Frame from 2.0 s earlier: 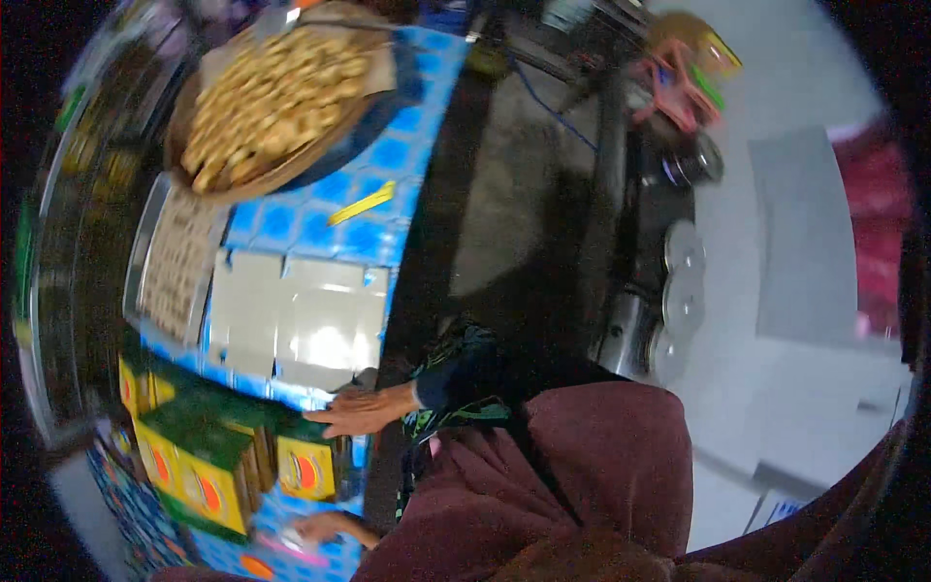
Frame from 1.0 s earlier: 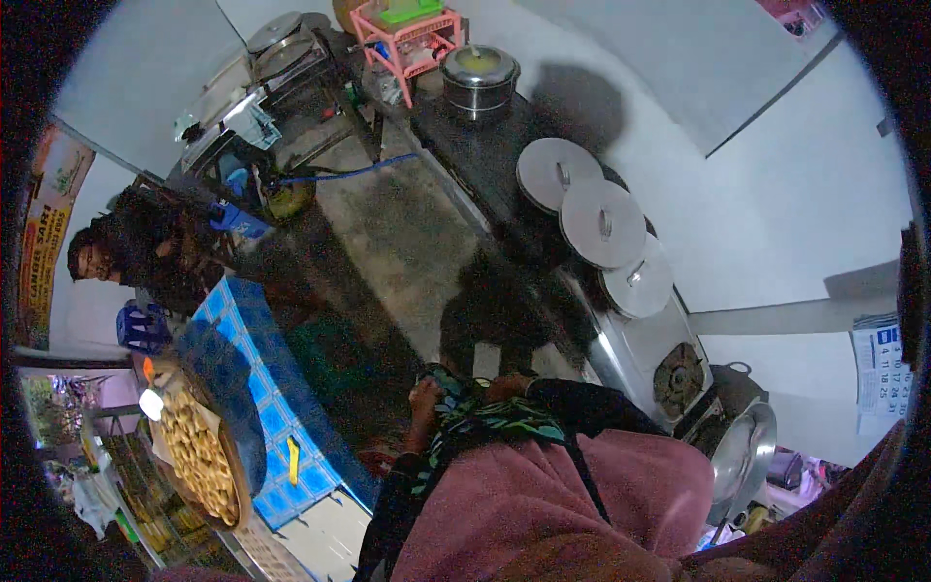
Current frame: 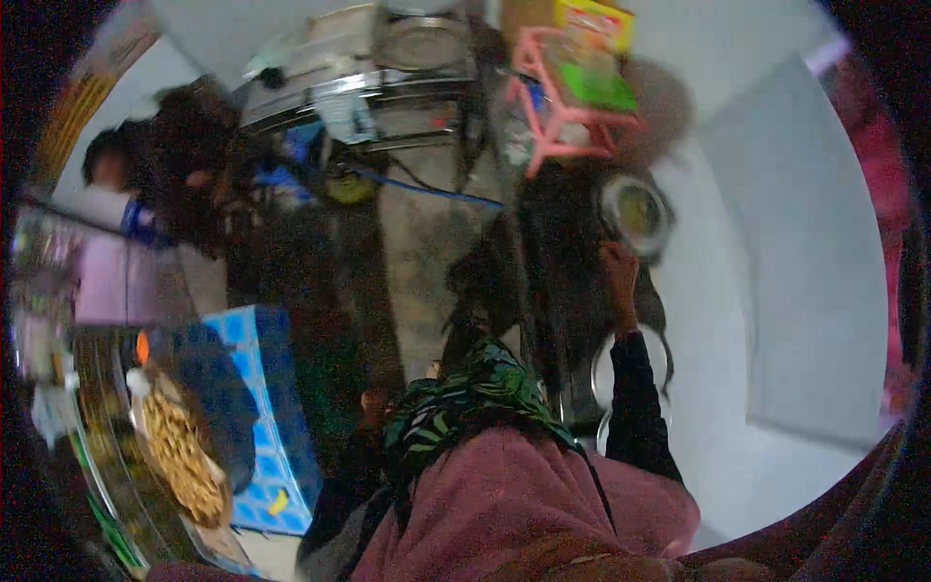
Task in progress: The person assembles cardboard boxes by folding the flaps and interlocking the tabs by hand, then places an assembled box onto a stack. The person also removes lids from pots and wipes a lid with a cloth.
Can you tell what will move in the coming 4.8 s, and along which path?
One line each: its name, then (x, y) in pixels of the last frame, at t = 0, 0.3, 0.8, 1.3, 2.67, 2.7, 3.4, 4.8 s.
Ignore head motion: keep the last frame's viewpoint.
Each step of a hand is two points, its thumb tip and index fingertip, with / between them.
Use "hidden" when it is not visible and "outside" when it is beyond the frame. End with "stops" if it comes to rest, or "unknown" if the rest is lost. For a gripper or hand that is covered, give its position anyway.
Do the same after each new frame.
checkered cloth: (346, 116) (346, 116) (338, 121) (381, 185) (463, 246) (461, 248) (438, 226) (637, 204)
left hand: (388, 378)/(393, 378) (391, 348)/(396, 346) (339, 348)/(351, 347) (368, 193)/(372, 199) (414, 321)/(396, 302) (414, 318)/(395, 298) (412, 307)/(397, 292) (412, 239)/(429, 246)
right hand: (600, 248)/(597, 244) (450, 205)/(447, 208) (346, 109)/(354, 109) (408, 229)/(413, 229) (462, 264)/(468, 264) (463, 261)/(469, 261) (440, 259)/(447, 251) (627, 212)/(643, 205)

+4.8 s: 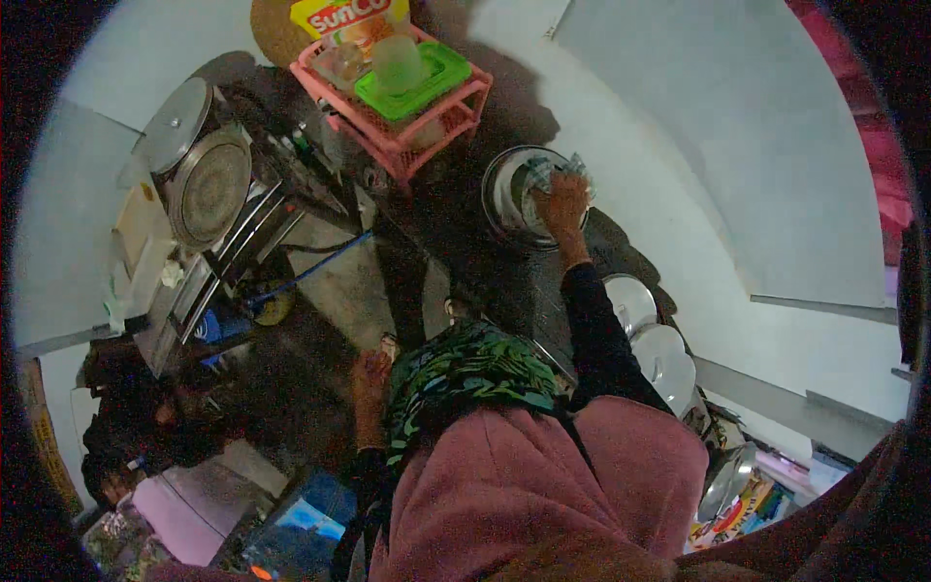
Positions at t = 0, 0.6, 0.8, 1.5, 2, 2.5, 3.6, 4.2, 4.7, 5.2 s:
checkered cloth: (547, 178) (572, 186) (548, 194) (663, 201) (662, 276) (555, 269) (370, 251) (421, 237) (422, 232) (417, 241)
steel pot lid with glass center: (531, 194) (554, 195) (532, 196) (633, 184) (669, 251) (563, 251) (366, 236) (427, 200) (423, 195) (417, 206)
left hand: (363, 352)/(381, 344) (381, 357)/(393, 352) (376, 372)/(382, 375) (384, 367)/(395, 367) (419, 359)/(419, 357) (540, 299)/(531, 265) (364, 266)/(348, 248) (422, 221)/(396, 203) (418, 212)/(394, 202) (413, 225)/(394, 214)
right hand: (540, 188)/(554, 170) (564, 182)/(585, 166) (553, 182)/(570, 168) (666, 201)/(667, 195) (656, 271)/(660, 263) (533, 301)/(538, 284) (404, 259)/(391, 252) (421, 283)/(419, 282) (555, 226)/(562, 226) (564, 224)/(568, 224)

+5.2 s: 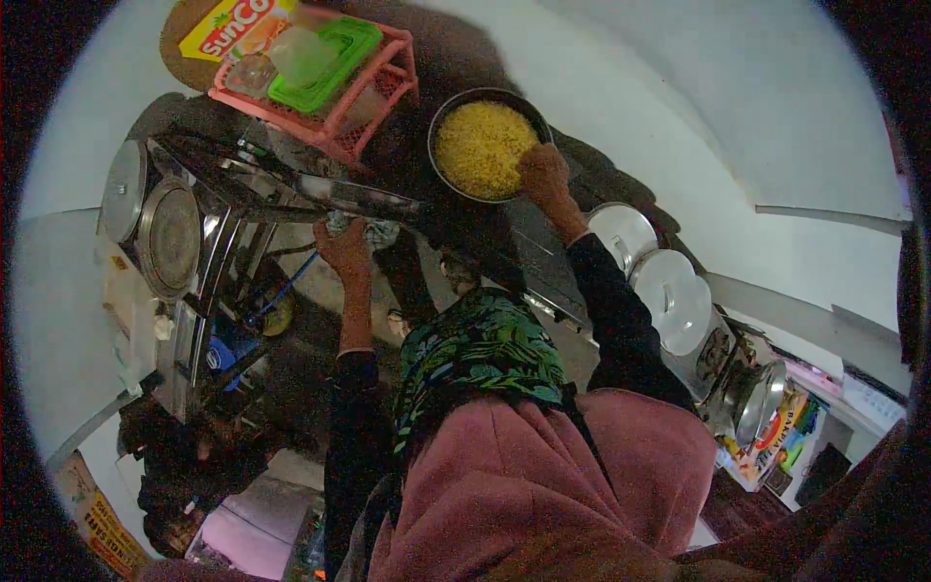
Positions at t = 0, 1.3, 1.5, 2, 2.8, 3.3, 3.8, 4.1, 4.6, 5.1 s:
checkered cloth: (368, 231) (449, 138) (448, 143) (442, 142) (445, 146) (478, 121) (398, 234) (431, 299) (424, 379) (325, 299)
steel pot lid with glass center: (358, 196) (484, 147) (484, 153) (484, 147) (484, 146) (496, 142) stops
left hand: (359, 217)/(337, 212) (514, 144)/(513, 122) (515, 144)/(513, 126) (505, 132)/(502, 118) (503, 136)/(497, 118) (486, 123)/(461, 106) (370, 247)/(379, 235) (413, 310)/(422, 300) (412, 417)/(408, 400) (446, 456)/(443, 440)
right hand: (520, 166)/(524, 165) (564, 179)/(566, 174) (560, 184)/(561, 178) (531, 178)/(537, 152) (534, 167)/(539, 143) (524, 163)/(523, 129) (516, 174)/(508, 155) (438, 333)/(420, 305) (426, 401)/(414, 385) (294, 348)/(301, 336)

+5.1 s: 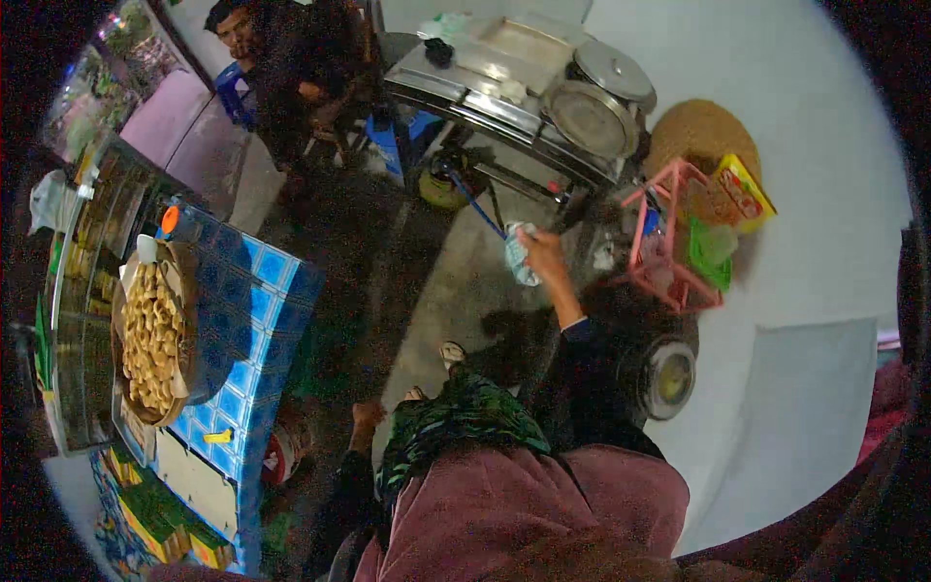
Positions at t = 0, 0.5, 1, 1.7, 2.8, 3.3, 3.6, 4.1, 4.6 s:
checkered cloth: (521, 253) (494, 124) (479, 145) (492, 151) (494, 144) stops
left hand: (361, 384)/(374, 377) (378, 442)/(386, 437) (380, 441)/(387, 438) (378, 433)/(382, 436) (385, 442)/(388, 444) (387, 439)/(389, 443) (390, 432)/(392, 435) (390, 461)/(393, 463) (375, 495)/(381, 496)
right hand: (521, 231)/(526, 238) (499, 135)/(514, 113) (509, 126)/(521, 127) (480, 113)/(489, 124) (450, 403)/(449, 391) (466, 406)/(462, 392) (464, 398)/(456, 386) (453, 373)/(456, 367) (291, 419)/(288, 411)

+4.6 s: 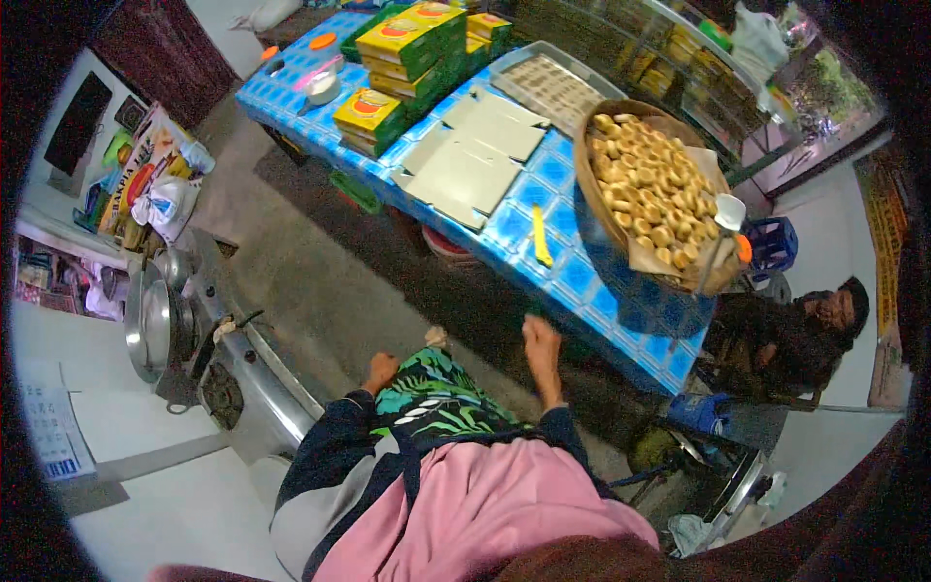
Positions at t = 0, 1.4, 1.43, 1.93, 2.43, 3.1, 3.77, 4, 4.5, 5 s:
green foldable cardboard box blank: (471, 156) (477, 148) (478, 150) (468, 113) (470, 104) (442, 101) (462, 110) stops
left hand: (397, 360)/(393, 365) (427, 164)/(421, 168) (431, 165)/(425, 167) (482, 167)/(480, 173) (459, 157)/(459, 161) (445, 157)/(450, 158) (462, 181)/(463, 181) (462, 186)/(462, 185) stops
right hand: (526, 329)/(530, 321) (499, 200)/(516, 195) (503, 206)/(521, 202) (469, 180)/(477, 174) (461, 181)/(482, 181) (454, 185)/(470, 176) (469, 183)/(471, 178) (470, 188)/(470, 187) (471, 201)/(475, 190) (473, 195)/(477, 186)

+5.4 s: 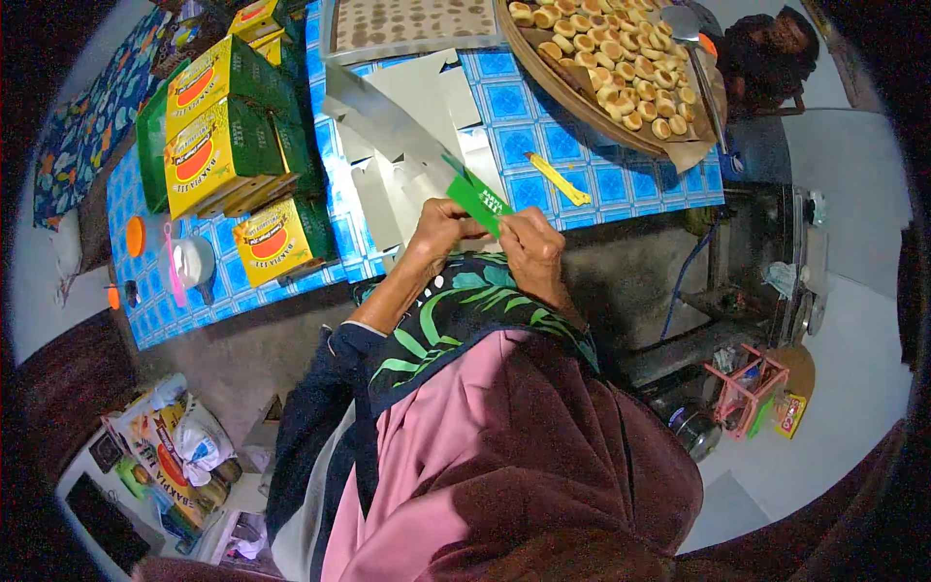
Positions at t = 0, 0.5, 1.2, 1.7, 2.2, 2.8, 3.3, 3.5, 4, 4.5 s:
green foldable cardboard box blank: (420, 154) (434, 136) (442, 137) (438, 156) (433, 157) (440, 159) (447, 164) (439, 166) (444, 200) (444, 231)
left hand: (484, 225)/(491, 216) (485, 206)/(492, 194) (479, 208)/(479, 189) (430, 133)/(421, 127) (445, 151)/(439, 139) (469, 154)/(458, 142) (458, 142)/(463, 145) (464, 139)/(467, 141) (454, 199)/(469, 176) (447, 241)/(465, 229)
right hand: (503, 231)/(506, 224) (487, 217)/(506, 195) (490, 196)/(500, 177) (473, 172)/(456, 149) (468, 164)/(463, 145) (477, 156)/(472, 138) (485, 157)/(485, 144) (481, 163)/(488, 149) (491, 136)/(505, 127) (494, 190)/(499, 179)

